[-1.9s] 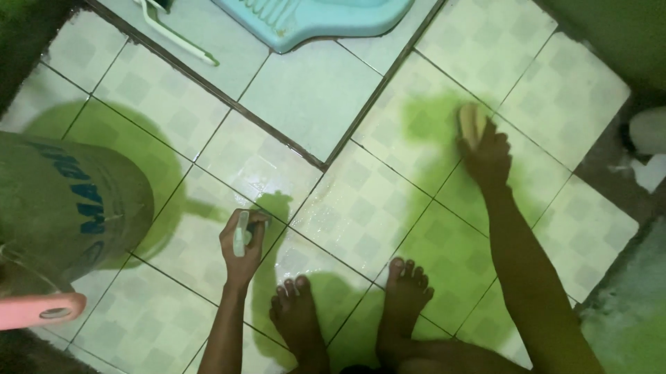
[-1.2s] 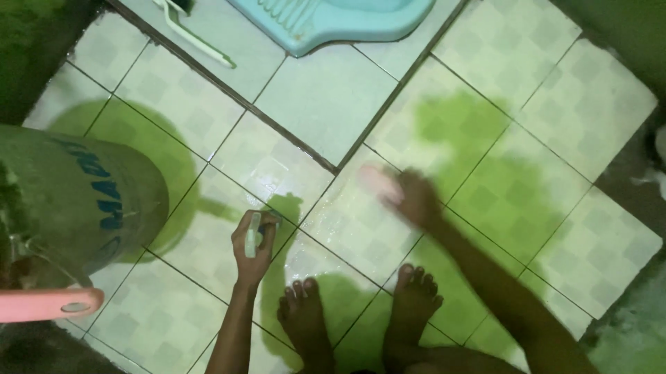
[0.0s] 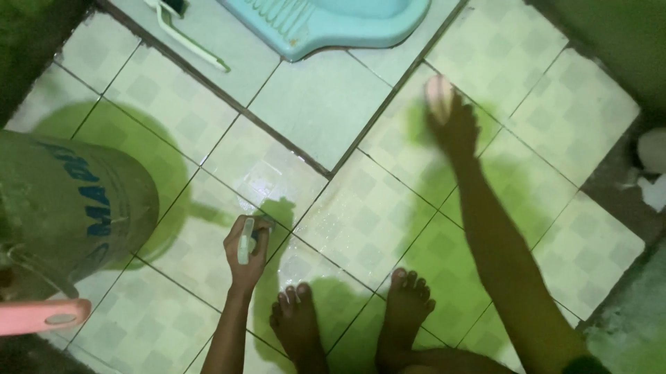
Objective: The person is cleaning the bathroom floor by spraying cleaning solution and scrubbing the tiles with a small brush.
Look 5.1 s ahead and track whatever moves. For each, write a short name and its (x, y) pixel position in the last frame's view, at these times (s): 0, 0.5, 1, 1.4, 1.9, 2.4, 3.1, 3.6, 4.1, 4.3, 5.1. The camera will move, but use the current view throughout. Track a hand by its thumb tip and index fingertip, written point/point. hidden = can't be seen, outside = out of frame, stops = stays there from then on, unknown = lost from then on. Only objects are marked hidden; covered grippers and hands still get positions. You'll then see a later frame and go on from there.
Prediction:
small pink scrub brush: (440, 100) (334, 222) (408, 120) (333, 228) (445, 120) (355, 198) (335, 239) (425, 89) (312, 256) (381, 170) (379, 226)
small spray bottle with white trigger: (252, 238) (253, 233) (252, 236) (250, 230) (251, 195) (251, 195) (255, 227) stops
left hand: (264, 222)/(273, 225) (264, 219)/(274, 221) (264, 220)/(274, 219) (263, 215)/(272, 216) (263, 186)/(270, 185) (264, 188)/(272, 189) (267, 216)/(276, 222) stops
right hand: (420, 111)/(448, 88) (340, 240)/(336, 211) (400, 135)/(422, 109) (338, 239)/(337, 211) (437, 134)/(461, 108) (359, 209)/(365, 182) (340, 248)/(338, 223) (413, 100)/(439, 85) (317, 269)/(309, 241) (382, 188)/(391, 166) (377, 241)/(388, 219)

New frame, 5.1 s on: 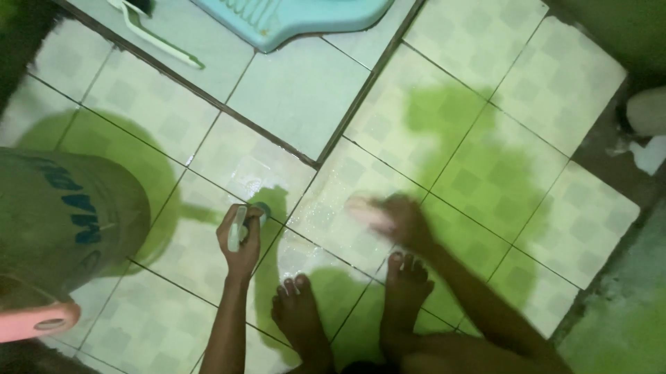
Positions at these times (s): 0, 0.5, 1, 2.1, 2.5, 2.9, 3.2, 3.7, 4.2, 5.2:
small pink scrub brush: (370, 213) (421, 135) (409, 125) (430, 61) (303, 261) (410, 107) (405, 129) (394, 189) (403, 184) (366, 197)
right hand: (370, 228)/(380, 206) (410, 152)/(431, 133) (400, 139)/(419, 121) (416, 84)/(438, 61) (312, 266)/(306, 243) (398, 122)/(418, 104) (395, 143)/(417, 121) (388, 210)/(391, 190) (413, 193)/(417, 185) (363, 212)/(374, 190)

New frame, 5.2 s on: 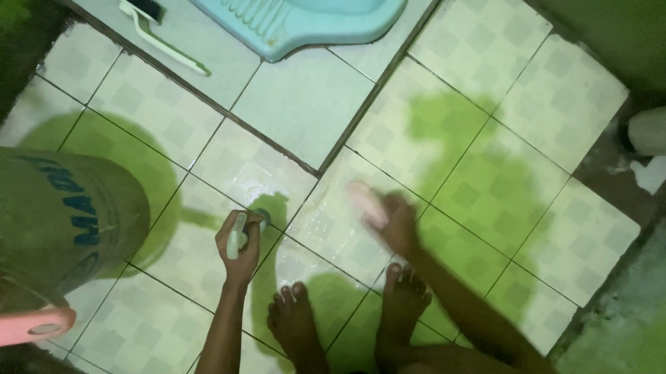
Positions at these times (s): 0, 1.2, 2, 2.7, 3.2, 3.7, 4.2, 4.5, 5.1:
small pink scrub brush: (367, 205) (313, 238) (313, 267) (401, 133) (377, 186) (414, 156) (427, 169) (472, 132) (349, 190)
right hand: (364, 219)/(376, 197) (323, 249)/(318, 228) (321, 277)/(313, 251) (374, 152)/(404, 127) (375, 199)/(383, 189) (404, 167)/(424, 153) (417, 188)/(429, 171) (453, 142)/(480, 129) (345, 211)/(356, 187)

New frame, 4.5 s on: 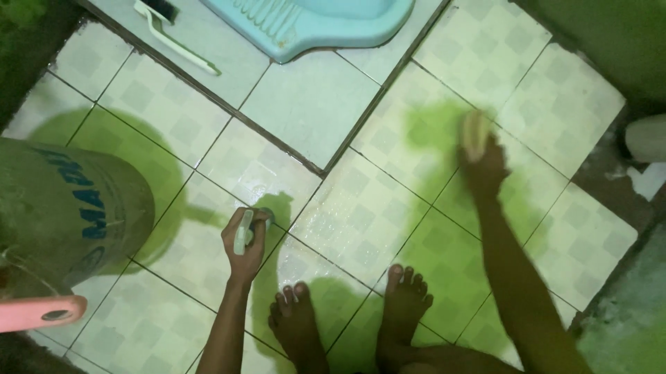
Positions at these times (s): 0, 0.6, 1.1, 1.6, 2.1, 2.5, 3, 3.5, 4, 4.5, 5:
small pink scrub brush: (476, 136) (355, 191) (361, 172) (384, 149) (351, 206) (390, 190) (397, 200) (430, 193) (398, 181) (418, 195) (439, 186)
right hand: (457, 146)/(484, 133) (351, 211)/(361, 188) (358, 188)/(373, 167) (376, 167)/(398, 152) (355, 221)/(363, 196) (383, 209)/(395, 187) (392, 211)/(407, 188) (409, 206)/(434, 200) (390, 195)/(408, 173) (413, 213)/(432, 193) (430, 201)/(453, 188)

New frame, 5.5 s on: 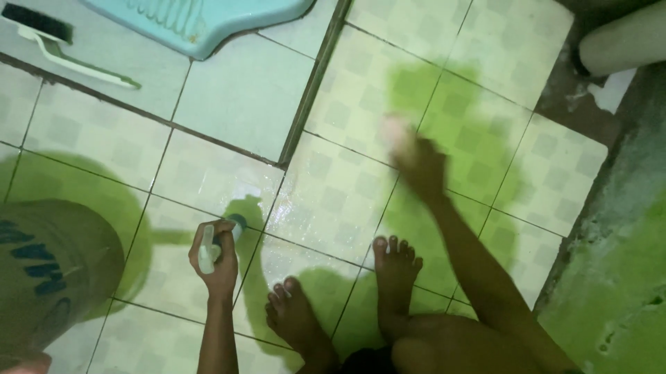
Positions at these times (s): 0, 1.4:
small pink scrub brush: (402, 140) (516, 226)
small spray bottle with white trigger: (215, 243) (404, 227)
left hand: (223, 223)/(233, 225) (404, 242)/(416, 219)
right hand: (394, 157)/(408, 141) (499, 233)/(525, 225)

